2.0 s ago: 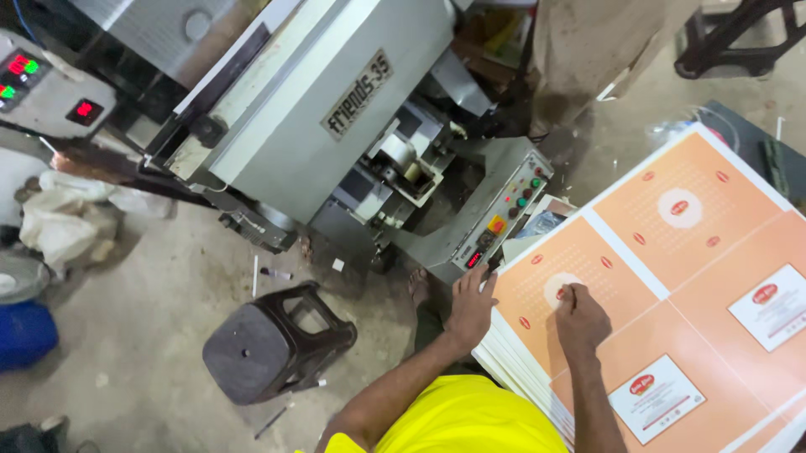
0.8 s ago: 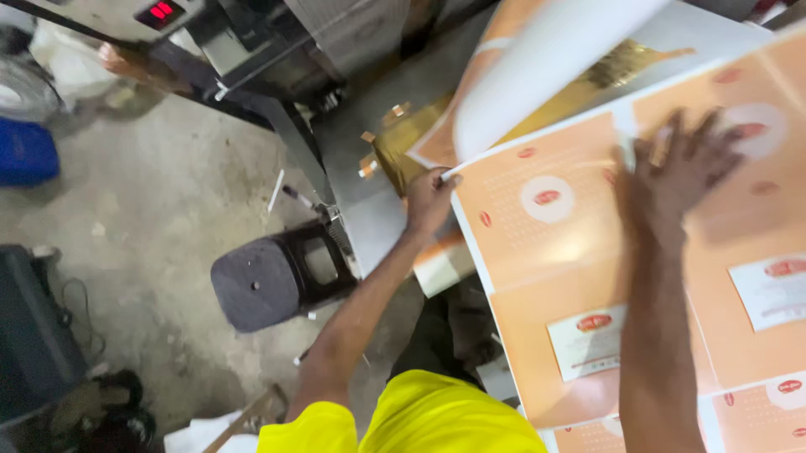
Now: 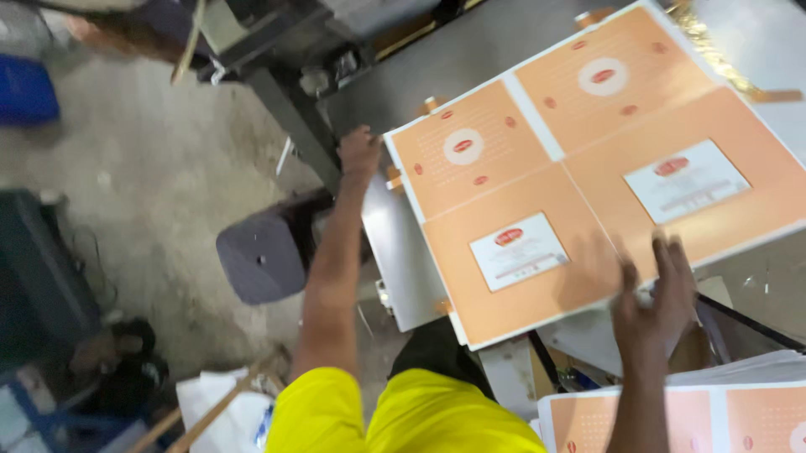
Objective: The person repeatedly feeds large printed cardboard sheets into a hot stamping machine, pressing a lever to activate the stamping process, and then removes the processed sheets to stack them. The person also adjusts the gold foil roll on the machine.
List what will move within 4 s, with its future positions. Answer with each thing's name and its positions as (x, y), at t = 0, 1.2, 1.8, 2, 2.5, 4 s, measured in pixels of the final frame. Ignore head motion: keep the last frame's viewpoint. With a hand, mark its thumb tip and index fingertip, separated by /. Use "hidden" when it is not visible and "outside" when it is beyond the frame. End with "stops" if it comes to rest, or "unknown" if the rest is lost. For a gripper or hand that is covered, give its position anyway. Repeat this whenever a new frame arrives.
orange printed cardboard sheet: (705, 422) outside (790, 387) (693, 268) (567, 207) hidden
orange printed cardboard sheet: hidden hidden (725, 449) (725, 449) (725, 449) outside
left hand: (387, 128)/(378, 122) (587, 437)/(602, 432) (541, 237)/(542, 224) (483, 174)/(479, 171) (409, 160)/(405, 152) (587, 451)/(607, 450)
right hand: (626, 264)/(650, 249) (678, 444)/(693, 441) outside (664, 163)/(715, 133) (534, 148)/(558, 108) (679, 445)/(706, 451)

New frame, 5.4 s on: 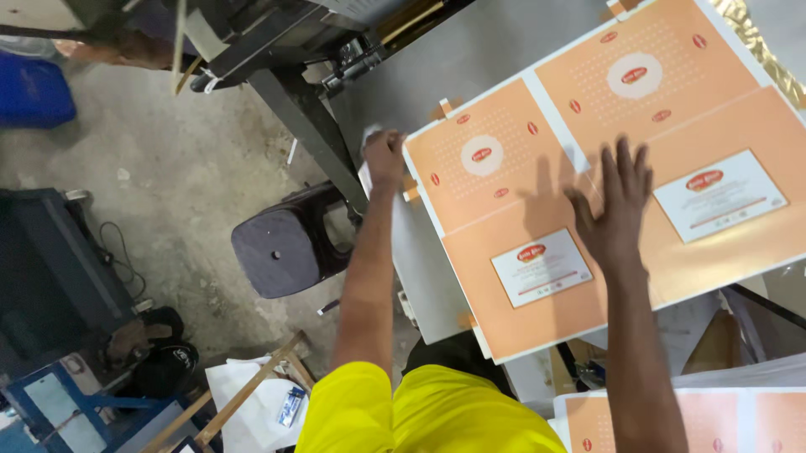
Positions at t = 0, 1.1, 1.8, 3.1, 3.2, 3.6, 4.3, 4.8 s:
orange printed cardboard sheet: (598, 182) hidden (467, 2) stops
machine lever with copper-colored handle: (101, 53) (101, 53) (110, 39) (123, 59) stops
left hand: (405, 127)/(398, 124) (402, 374)/(402, 371) (86, 17)/outside (368, 278)/(371, 269) (403, 321)/(406, 309) (507, 443)/(526, 417) (513, 403)/(524, 383) (516, 412)/(528, 397)
right hand: (569, 186)/(608, 140) (589, 445)/(596, 440) (528, 376)/(537, 367) (521, 412)/(524, 403) (523, 415)/(523, 406) (522, 432)/(499, 421) outside/(506, 413) (493, 434)/(491, 411)

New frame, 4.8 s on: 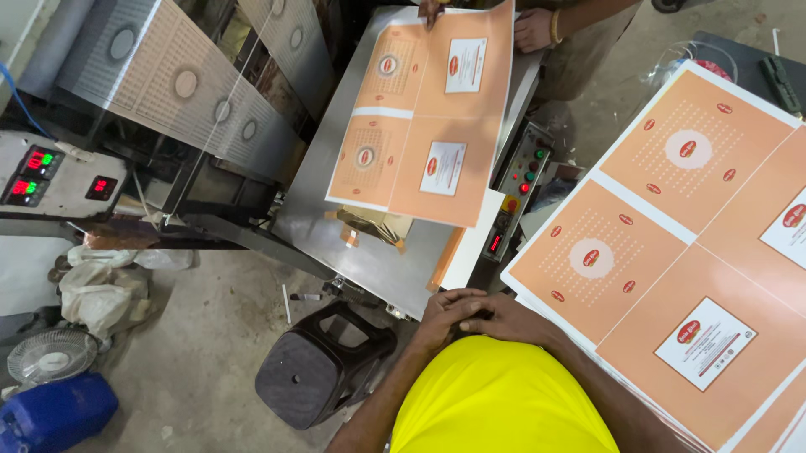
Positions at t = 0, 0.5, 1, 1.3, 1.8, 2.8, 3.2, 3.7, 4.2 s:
left hand: (473, 305)/(481, 295) (484, 310)/(488, 294) outside outside (491, 301)/(491, 314) (497, 338)/(482, 341) (488, 340)/(474, 342) (492, 389)/(482, 387) (531, 400)/(520, 394)
right hand: (464, 329)/(461, 322) (472, 331)/(472, 323) (484, 336)/(473, 313) (512, 342)/(504, 318) (552, 341)/(549, 325) outside (803, 441)/(797, 435) (734, 447)/(732, 440) outside

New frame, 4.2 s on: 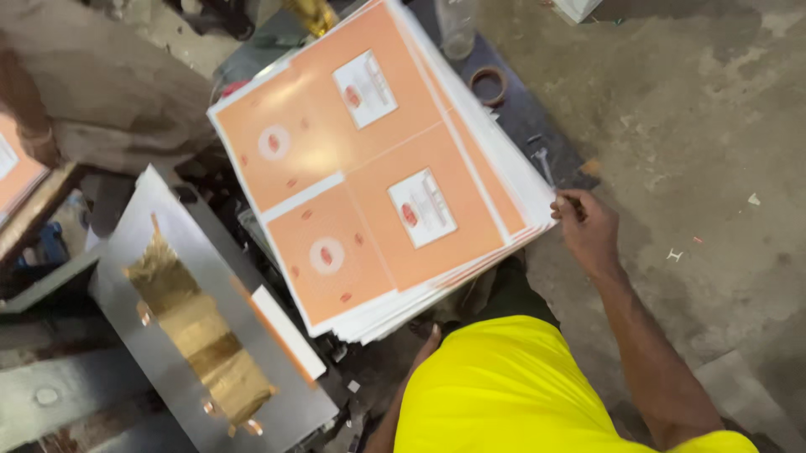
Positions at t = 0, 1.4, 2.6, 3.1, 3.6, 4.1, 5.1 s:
clear and red plastic bag: (230, 91) (230, 91) (230, 91) (261, 100) (247, 103) (259, 100) (246, 103)
left hand: (453, 349)/(451, 351) (295, 183)/(280, 170) (297, 108)/(285, 93) (277, 116)/(258, 81) (232, 99)/(236, 93) (237, 101)/(239, 90) (319, 79)/(316, 66)
right hand: (559, 199)/(559, 194) (415, 151)/(419, 141) (405, 136)/(405, 120) (405, 135)/(404, 119) (404, 134)/(403, 118) (404, 134)/(403, 119) (397, 131)/(397, 115)

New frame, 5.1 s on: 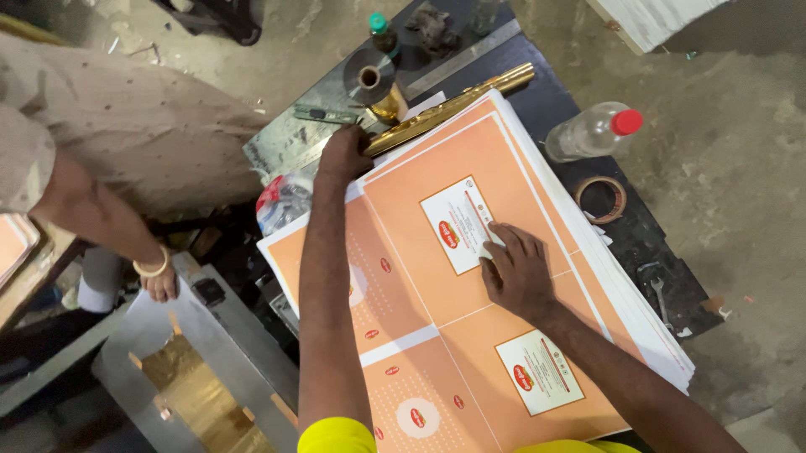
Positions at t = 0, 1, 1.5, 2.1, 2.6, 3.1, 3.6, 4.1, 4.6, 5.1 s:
clear plastic bottle with red cap: (592, 132) (592, 132) (592, 132) (631, 87) (629, 78) (572, 118) stops
brown tape roll: (601, 199) (601, 199) (601, 199) (601, 199) (601, 199) (601, 199) (595, 200) (654, 198) (613, 217) (613, 217)
left hand: (371, 158)/(367, 141) (452, 269)/(456, 250) (450, 272)/(452, 248) (451, 272)/(452, 247) (456, 271)/(452, 249) (461, 273)/(455, 250) (459, 272)/(456, 250) (459, 272)/(458, 250) (466, 262)/(461, 239) (480, 312)/(468, 291)
right hand: (486, 260)/(488, 244) (484, 260)/(487, 242) (610, 229)/(650, 200) (574, 106)/(638, 54) (575, 98)/(651, 44) (565, 150)/(593, 110) (607, 232)/(603, 215) (657, 226)/(656, 216) (634, 258)/(638, 235) (561, 342)/(559, 329)

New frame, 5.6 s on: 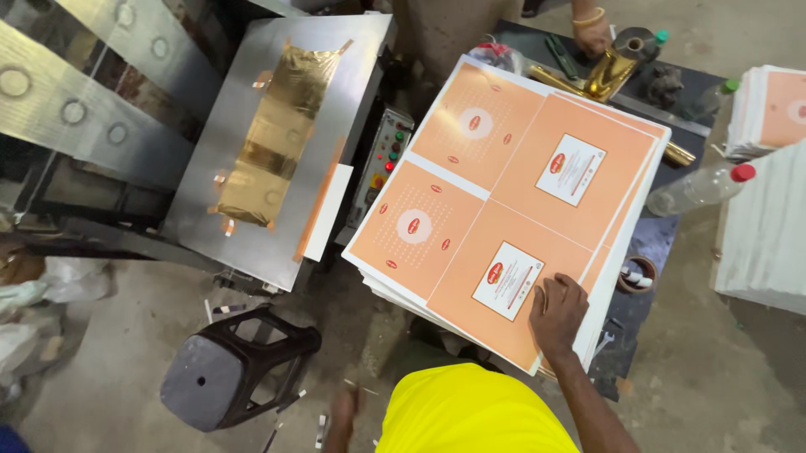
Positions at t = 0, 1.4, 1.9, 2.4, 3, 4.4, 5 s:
left hand: (357, 387)/(357, 377) (324, 406)/(330, 400) (297, 362)/(295, 352) (268, 311)/(269, 300) (248, 277)/(250, 272) (214, 153)/(214, 153) (227, 141)/(227, 139)
right hand: (538, 290)/(546, 279) (460, 148)/(470, 142) (365, 218)/(358, 208) (276, 301)/(270, 299) (268, 198)/(267, 179) (295, 174)/(304, 148) (321, 206)/(332, 183)

